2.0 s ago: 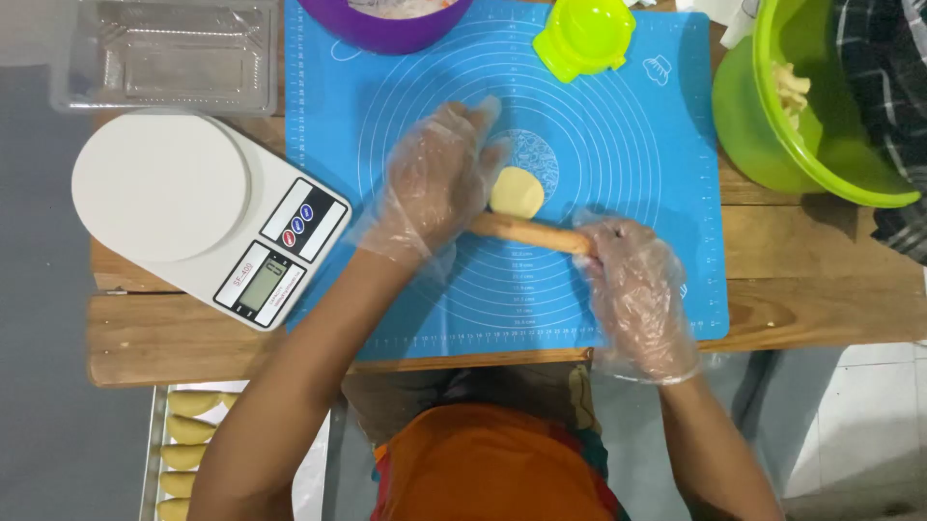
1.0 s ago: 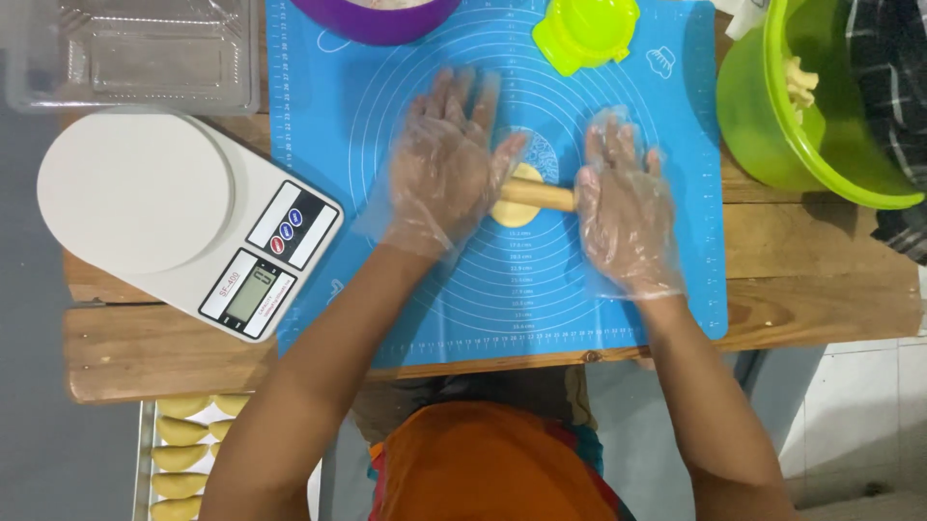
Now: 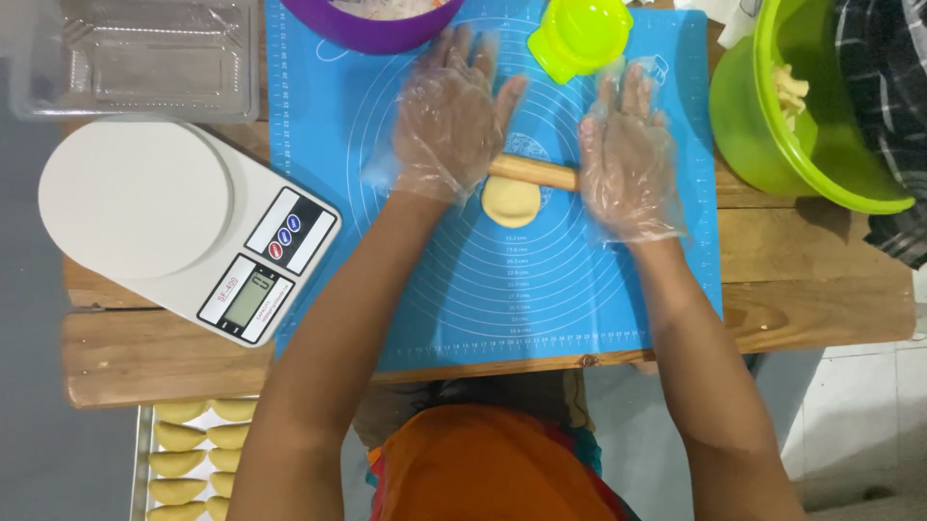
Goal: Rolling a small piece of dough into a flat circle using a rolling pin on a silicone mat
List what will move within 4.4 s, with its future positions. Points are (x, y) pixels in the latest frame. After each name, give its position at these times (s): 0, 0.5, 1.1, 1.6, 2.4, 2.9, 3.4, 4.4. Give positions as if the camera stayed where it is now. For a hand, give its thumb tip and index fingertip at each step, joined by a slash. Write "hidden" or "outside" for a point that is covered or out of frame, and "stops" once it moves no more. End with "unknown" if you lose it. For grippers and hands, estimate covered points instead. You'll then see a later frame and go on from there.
wooden rolling pin: (533, 172) (533, 224) (535, 257) (523, 284) (529, 185) (530, 174) (526, 221) (532, 195)
flat round piece of dough: (511, 197) (513, 209) (518, 217) (533, 204) (511, 189) (512, 184) (519, 217) (521, 196)
left hand: (524, 78)/(490, 33) (511, 207)/(477, 141) (518, 227)/(493, 179) (535, 185)/(542, 186) (518, 116)/(487, 50) (516, 105)/(485, 42) (504, 190)/(482, 126) (521, 167)/(505, 108)
right hand: (590, 114)/(614, 66) (573, 220)/(594, 166) (576, 275)/(600, 223) (559, 304)/(557, 265) (584, 152)/(600, 94) (580, 128)/(608, 69) (573, 223)/(588, 163) (581, 159)/(596, 103)

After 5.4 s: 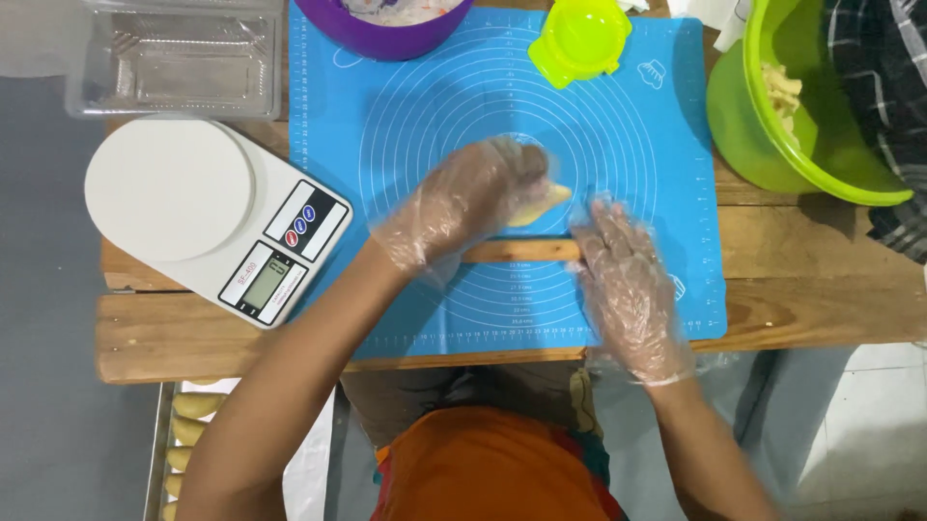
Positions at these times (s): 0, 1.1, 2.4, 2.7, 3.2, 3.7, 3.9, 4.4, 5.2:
wooden rolling pin: (527, 250) (535, 152) (536, 175) (533, 149) (534, 207) (533, 256) (523, 269) (545, 197) (541, 153)
flat round piece of dough: (537, 204) (511, 184) (511, 190) (511, 187) (514, 183) (517, 194) (522, 204) (515, 172) (512, 178)
left hand: (536, 184)/(541, 182) (525, 65)/(499, 21) (524, 129)/(497, 73) (525, 81)/(507, 40) (522, 211)/(488, 141) (521, 197)/(529, 146) (540, 183)/(540, 163) (508, 125)/(492, 87) (535, 79)/(513, 24)
right hand: (576, 267)/(576, 223) (584, 85)/(620, 39) (575, 133)/(607, 80) (580, 79)/(627, 23) (570, 214)/(597, 151) (559, 292)/(563, 241) (555, 286)/(544, 253) (595, 213)/(583, 180) (583, 98)/(612, 55)

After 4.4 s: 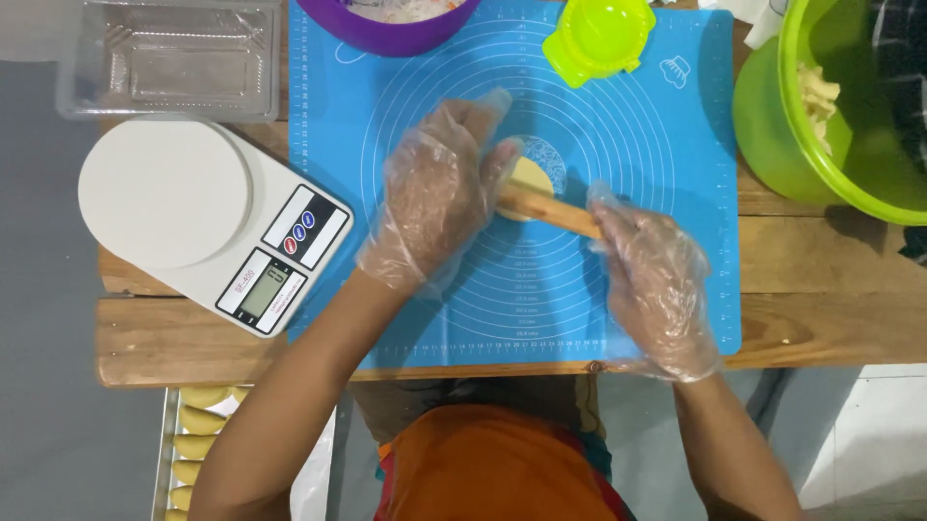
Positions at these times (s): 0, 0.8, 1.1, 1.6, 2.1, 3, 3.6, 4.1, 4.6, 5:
wooden rolling pin: (553, 211) (552, 159) (544, 204) (544, 181) (542, 177) (545, 269) (548, 218) (559, 152) (552, 167) (549, 220)
flat round piece of dough: (523, 185) (520, 185) (521, 184) (521, 189) (523, 186) (525, 194) (535, 170) stops
left hand: (516, 136)/(501, 93) (548, 80)/(526, 19) (517, 168)/(489, 101) (536, 127)/(500, 69) (532, 126)/(504, 55) (540, 167)/(538, 149) (519, 157)/(499, 130) (549, 75)/(525, 4) (536, 112)/(499, 44) (520, 222)/(478, 152)
right hand: (607, 228)/(595, 195) (599, 104)/(632, 54) (575, 218)/(591, 150) (581, 138)/(615, 77) (586, 142)/(612, 78) (585, 315)/(577, 258) (585, 234)/(571, 207) (609, 106)/(634, 48) (604, 137)/(621, 67) (587, 238)/(618, 172)

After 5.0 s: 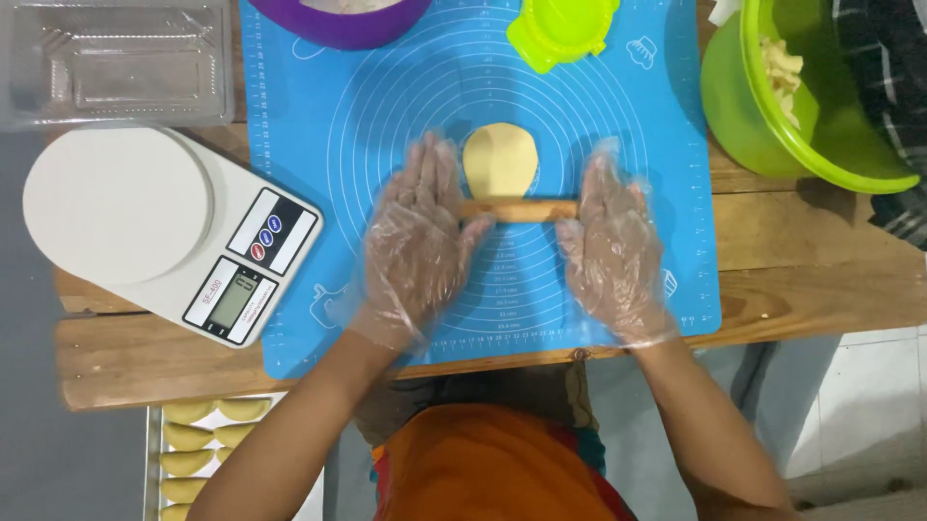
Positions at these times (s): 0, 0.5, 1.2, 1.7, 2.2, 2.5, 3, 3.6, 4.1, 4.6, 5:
wooden rolling pin: (521, 210) (518, 152) (522, 202) (523, 279) (519, 288) (522, 238) (525, 173) (517, 174) (511, 221) (524, 152) (518, 185)
flat round piece of dough: (500, 162) (501, 167) (501, 163) (508, 168) (526, 174) (506, 187) (506, 190) (503, 187) (497, 181) (515, 150) (512, 182)
left hand: (493, 214)/(446, 144) (504, 82)/(457, 27) (503, 196)/(456, 134) (505, 149)/(496, 64) (525, 150)/(512, 130) (484, 145)/(470, 105) (522, 105)/(489, 27) (508, 107)/(470, 39) (488, 221)/(461, 149) (517, 73)/(481, 11) (501, 140)/(477, 78)
right hand: (560, 227)/(588, 158) (572, 81)/(599, 30) (572, 188)/(589, 133) (570, 272)/(584, 218) (554, 296)/(553, 260) (556, 241)/(560, 214) (563, 137)/(596, 65) (555, 151)/(594, 76) (553, 256)/(573, 181) (574, 86)/(597, 38) (560, 148)/(587, 85)

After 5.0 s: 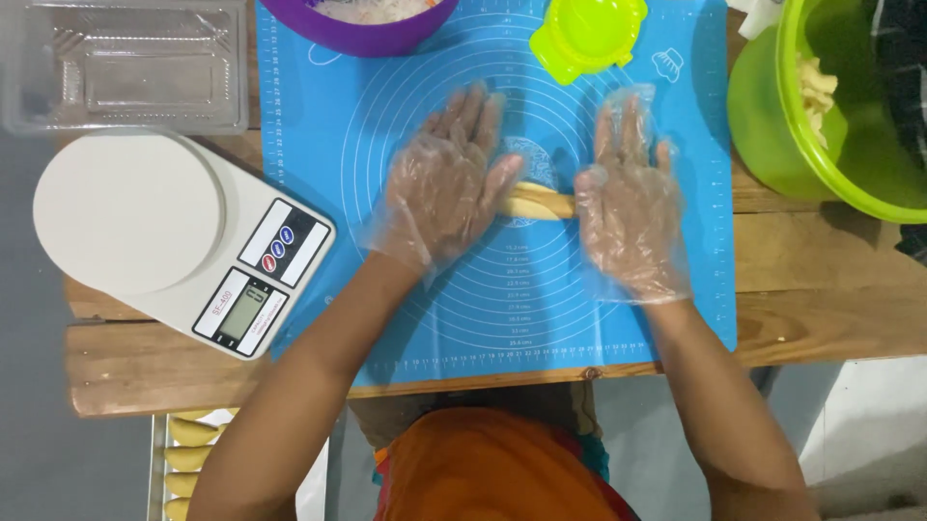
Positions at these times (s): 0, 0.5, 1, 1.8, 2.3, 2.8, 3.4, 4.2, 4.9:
wooden rolling pin: (536, 204) (534, 227) (526, 220) (533, 235) (536, 289) (525, 288) (544, 190) (543, 153) (542, 156)
flat round piece of dough: (530, 201) (534, 225) (527, 207) (522, 209) (527, 220) (538, 197) (521, 181) stops
left hand: (520, 159)/(497, 92) (519, 234)/(503, 218) (543, 156)/(509, 150) (514, 196)/(492, 130) (512, 189)/(516, 155) (540, 173)/(540, 159) (521, 152)/(495, 82) (526, 78)/(496, 9) (528, 103)/(500, 41)
right hand: (582, 170)/(611, 103) (577, 210)/(594, 145) (571, 207)/(586, 155) (562, 222)/(585, 168) (562, 333)/(587, 267) (602, 328)/(581, 264) (583, 198)/(581, 143) (588, 110)/(627, 46) (596, 115)/(636, 52)

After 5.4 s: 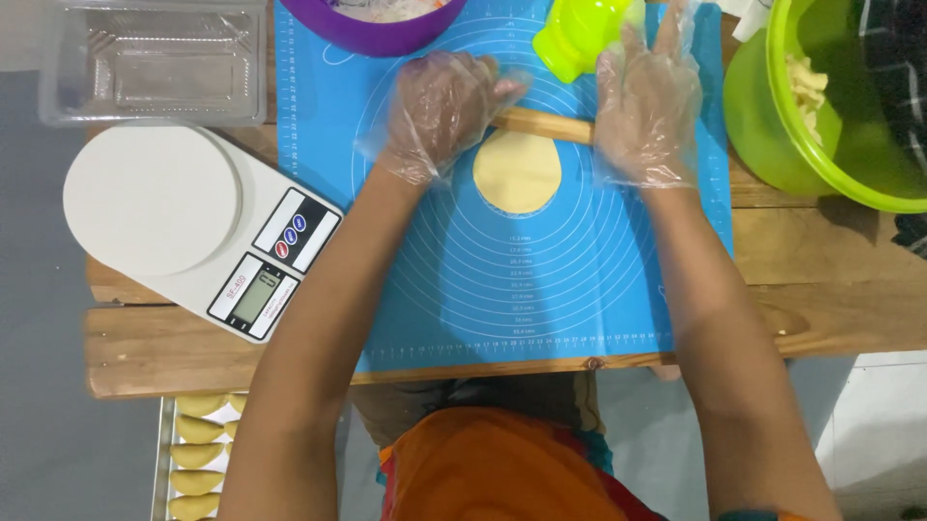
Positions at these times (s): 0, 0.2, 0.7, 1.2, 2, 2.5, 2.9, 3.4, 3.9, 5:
wooden rolling pin: (545, 124) (548, 136) (541, 171) (539, 212) (544, 283) (541, 278) (522, 255) (546, 177) (550, 134) (547, 209)
flat round piece of dough: (517, 171) (517, 172) (518, 170) (516, 173) (524, 176) (569, 172) (516, 177) stops
left hand: (527, 86)/(477, 93) (534, 92)/(480, 104) (511, 154)/(478, 89) (515, 251)/(478, 180) (509, 117)/(512, 127) (555, 154)/(578, 122) (479, 153)/(447, 151) (518, 127)/(490, 62) (530, 48)/outside (522, 225)/(487, 158)
right hand: (609, 54)/(628, 24) (611, 64)/(643, 10) (597, 142)/(616, 95) (585, 218)/(629, 158) (591, 292)/(608, 251) (585, 288)/(603, 250) (577, 262)/(587, 230) (597, 161)/(624, 95) (603, 67)/(643, 10) (599, 221)/(621, 157)

